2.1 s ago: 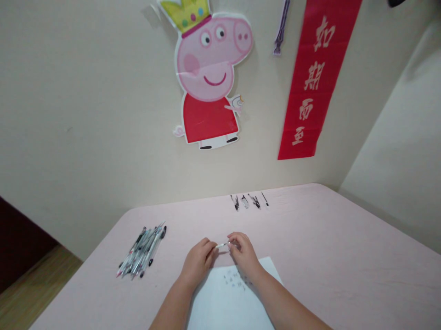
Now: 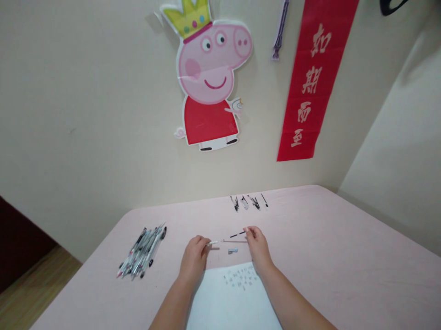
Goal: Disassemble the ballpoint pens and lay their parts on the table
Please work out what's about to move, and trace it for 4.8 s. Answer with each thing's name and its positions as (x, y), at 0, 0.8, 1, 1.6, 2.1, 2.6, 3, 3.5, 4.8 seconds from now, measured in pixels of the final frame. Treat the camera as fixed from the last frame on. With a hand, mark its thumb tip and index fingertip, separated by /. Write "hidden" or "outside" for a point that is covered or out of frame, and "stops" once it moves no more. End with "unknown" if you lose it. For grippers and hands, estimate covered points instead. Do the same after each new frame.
white pen barrel: (211, 243) (228, 258) (228, 257) (221, 253) (225, 244) (276, 222) (278, 211) hidden (278, 213)
thin black ink refill: (236, 235) (232, 243) (230, 244) (227, 241) (224, 238) hidden hidden hidden hidden
small bluish pen cap: (233, 251) (233, 251) (233, 251) hidden hidden (274, 218) hidden hidden hidden
left hand: (208, 246)/(213, 245) (220, 260)/(226, 258) (215, 257)/(219, 256) (216, 252)/(218, 249) (206, 244)/(208, 239) stops
right hand: (247, 229)/(245, 231) (239, 244)/(233, 244) (237, 245)/(231, 247) (226, 256)/(217, 245) (230, 248)/(223, 238) (283, 230)/(273, 219) (283, 218)/(278, 209) (277, 210)/(274, 204) (284, 218)/(279, 210)

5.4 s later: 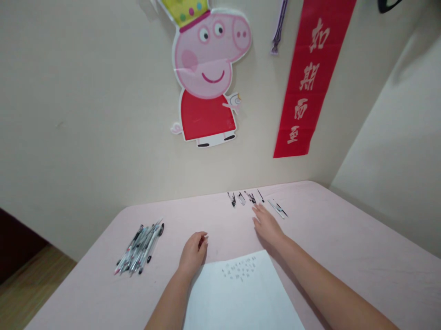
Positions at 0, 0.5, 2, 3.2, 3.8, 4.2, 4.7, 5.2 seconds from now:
clear pen barrel with black grip: (156, 241) (156, 241) (157, 236) (214, 244) (213, 245) (212, 245) (207, 243) (210, 245)
clear pen cap with black clip: (161, 230) (161, 230) (161, 229) (221, 241) (221, 241) (220, 240) (227, 235) (230, 236)
left hand: (204, 241)/(207, 236) (206, 241)/(209, 240) (157, 242)/(158, 237) (215, 247)/(218, 248) (215, 247)/(220, 248) (215, 249)/(218, 243) (211, 244)/(214, 245) (213, 248)/(214, 248)
right hand: (256, 218)/(251, 209) (215, 272)/(202, 260) (217, 265)/(206, 264) (223, 238)/(221, 237) (223, 238)/(223, 238) (224, 238)/(223, 238) (230, 235)/(228, 234) (228, 238)/(224, 234)

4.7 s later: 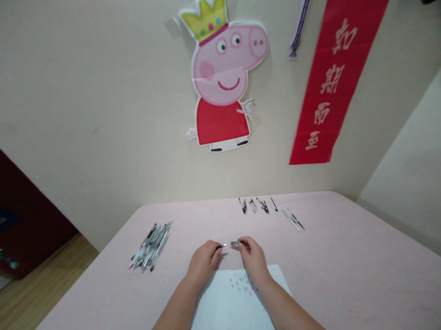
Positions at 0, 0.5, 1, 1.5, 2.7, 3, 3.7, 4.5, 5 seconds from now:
clear pen barrel with black grip: (216, 248) (219, 251) (222, 254) (222, 253) (217, 250) (217, 249) (209, 246) (227, 258) (228, 259)
thin pen refill with dark tip: hidden hidden hidden hidden (227, 249) (227, 247) (229, 244) (257, 230) (242, 237)
left hand: (220, 250)/(223, 251) (221, 254)/(222, 254) (225, 256)/(228, 258) (225, 255)/(228, 258) (222, 252)/(224, 254) (221, 250)/(223, 252) (215, 248)/(220, 247) (229, 262)/(240, 258) (221, 257)/(221, 251)
right hand: (240, 243)/(238, 242) (238, 245)/(234, 241) (233, 251)/(230, 255) (233, 249)/(229, 253) (236, 250)/(232, 248) (239, 252)/(233, 251) (238, 244)/(237, 244) (256, 234)/(253, 227) (250, 242)/(243, 233)

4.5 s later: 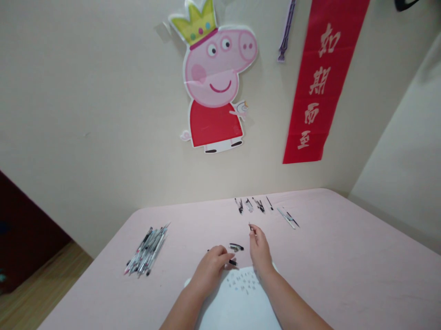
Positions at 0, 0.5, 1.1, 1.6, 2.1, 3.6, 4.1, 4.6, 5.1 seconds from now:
clear pen barrel with black grip: (224, 258) (225, 259) (232, 260) (224, 253) (215, 248) (276, 220) stops
thin pen refill with dark tip: (252, 229) (239, 237) (234, 239) hidden hidden hidden hidden hidden hidden
left hand: (225, 262)/(236, 257) (217, 258)/(218, 252) (221, 255)/(228, 258) (220, 252)/(225, 253) (210, 248)/(214, 247) stops
right hand: (252, 233)/(249, 226) (246, 241)/(240, 233) (242, 243)/(234, 241) (230, 258)/(221, 245) (222, 255)/(212, 245) (282, 226)/(274, 215) stops

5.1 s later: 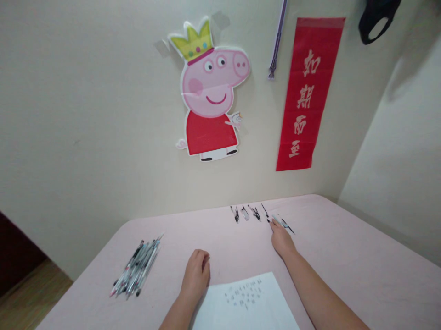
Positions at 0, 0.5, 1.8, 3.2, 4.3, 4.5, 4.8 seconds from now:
clear pen barrel with black grip: (271, 225) (272, 225) (278, 232) stops
clear pen with black end plug: hidden hidden (145, 280) (145, 278) (181, 268) (196, 266) (205, 270)
left hand: (206, 262)/(210, 261) (206, 262)/(210, 261) (206, 262)/(210, 259) (163, 258)/(160, 251) (189, 256)/(190, 256) (206, 260)/(210, 257) (217, 269)/(220, 270)
right hand: (277, 234)/(269, 223) (278, 234)/(270, 223) (227, 272)/(224, 275) (230, 268)/(226, 272) (230, 269)/(225, 271) (228, 265)/(222, 258) (227, 266)/(221, 262)

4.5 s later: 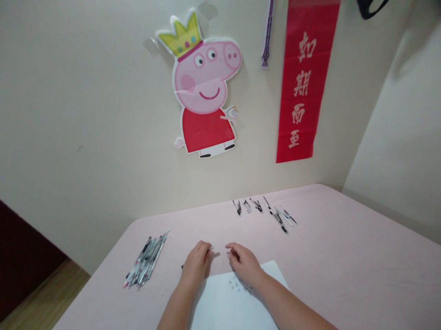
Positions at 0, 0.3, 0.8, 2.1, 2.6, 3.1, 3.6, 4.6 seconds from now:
clear pen with black end plug: (199, 258) (208, 261) (208, 263) (207, 248) (211, 247) stops
left hand: (209, 252)/(214, 249) (220, 260)/(223, 261) (223, 259)/(225, 264) (211, 247)/(213, 247) (206, 241)/(206, 242) (211, 246)/(210, 242) (213, 244)/(209, 245) (211, 243)/(207, 247)
right hand: (231, 255)/(225, 249) (229, 256)/(224, 254) (230, 259)/(224, 257) (240, 250)/(233, 249) (231, 247)/(231, 257) (230, 251)/(229, 261) (228, 256)/(227, 262) (228, 251)/(227, 258)

